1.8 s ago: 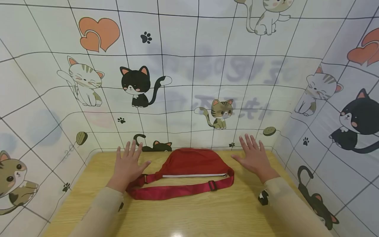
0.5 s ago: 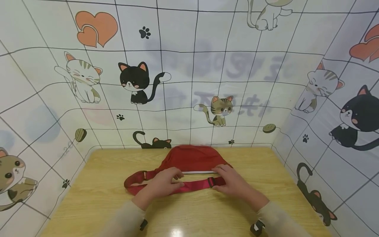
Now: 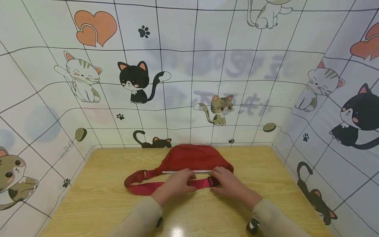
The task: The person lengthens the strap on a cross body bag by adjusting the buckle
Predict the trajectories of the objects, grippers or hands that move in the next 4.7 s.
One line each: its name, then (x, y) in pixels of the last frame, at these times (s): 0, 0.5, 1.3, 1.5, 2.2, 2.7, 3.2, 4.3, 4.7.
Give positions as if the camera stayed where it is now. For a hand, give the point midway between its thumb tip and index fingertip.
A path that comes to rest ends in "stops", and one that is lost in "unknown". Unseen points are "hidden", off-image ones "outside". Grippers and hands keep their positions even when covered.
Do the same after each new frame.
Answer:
left hand: (198, 185) (201, 186) (201, 181) (202, 180) (204, 175) (207, 174) (203, 176) (206, 175) (208, 175)
right hand: (212, 183) (211, 184) (212, 179) (212, 178) (212, 175) (210, 175) stops

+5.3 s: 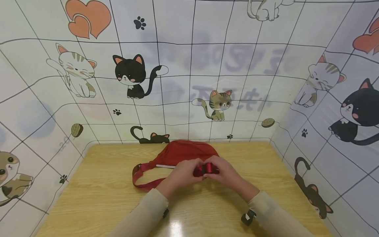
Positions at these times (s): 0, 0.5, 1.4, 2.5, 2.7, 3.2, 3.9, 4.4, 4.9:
left hand: (207, 173) (204, 173) (204, 173) (202, 173) (202, 172) (198, 171) stops
right hand: (206, 171) (207, 169) (202, 170) (217, 169) (220, 172) (223, 171) (220, 171) (214, 171) (220, 170)

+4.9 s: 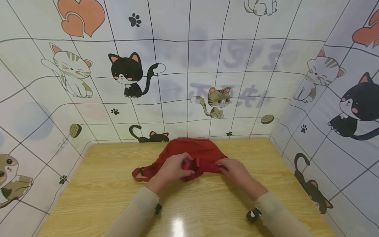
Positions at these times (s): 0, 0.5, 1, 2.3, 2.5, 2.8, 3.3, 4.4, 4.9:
left hand: (195, 167) (197, 168) (195, 168) (194, 168) (194, 169) (193, 168) (186, 166) (185, 166) (191, 165)
right hand: (219, 168) (207, 168) (215, 166) (199, 167) (195, 168) stops

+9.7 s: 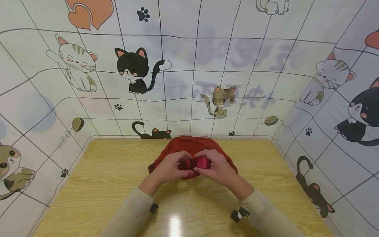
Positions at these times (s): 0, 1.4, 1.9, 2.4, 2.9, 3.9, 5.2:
left hand: (194, 167) (190, 166) (190, 166) (190, 166) (188, 165) (184, 165) (183, 165)
right hand: (197, 164) (201, 162) (201, 165) (204, 163) (216, 158) (232, 173) (216, 173)

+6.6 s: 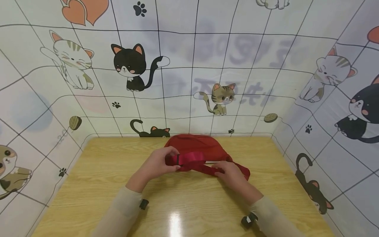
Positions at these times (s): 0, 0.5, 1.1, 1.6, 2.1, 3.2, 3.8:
right hand: (216, 171) (218, 168) (201, 167) (218, 168) (195, 164) (196, 164) (192, 161)

